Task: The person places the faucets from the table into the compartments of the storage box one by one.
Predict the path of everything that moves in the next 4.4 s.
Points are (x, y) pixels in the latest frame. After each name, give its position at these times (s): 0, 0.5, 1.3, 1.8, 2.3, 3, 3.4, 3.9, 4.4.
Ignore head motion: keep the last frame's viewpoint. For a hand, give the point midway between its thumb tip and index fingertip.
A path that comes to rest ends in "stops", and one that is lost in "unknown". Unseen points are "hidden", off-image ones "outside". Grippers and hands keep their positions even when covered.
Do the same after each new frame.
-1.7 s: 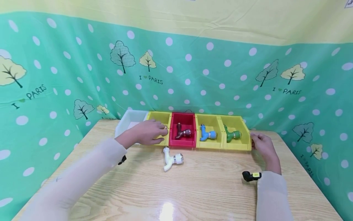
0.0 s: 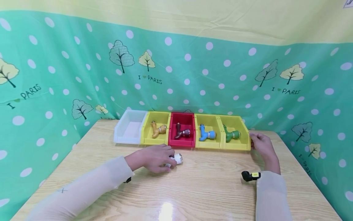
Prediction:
white plastic faucet: (173, 160) (173, 159) (158, 146) (146, 140) (134, 131) (132, 127) (134, 125) stops
left hand: (169, 171) (168, 169) (152, 157) (141, 149) (127, 141) (125, 135) (129, 134) (131, 133) (133, 134)

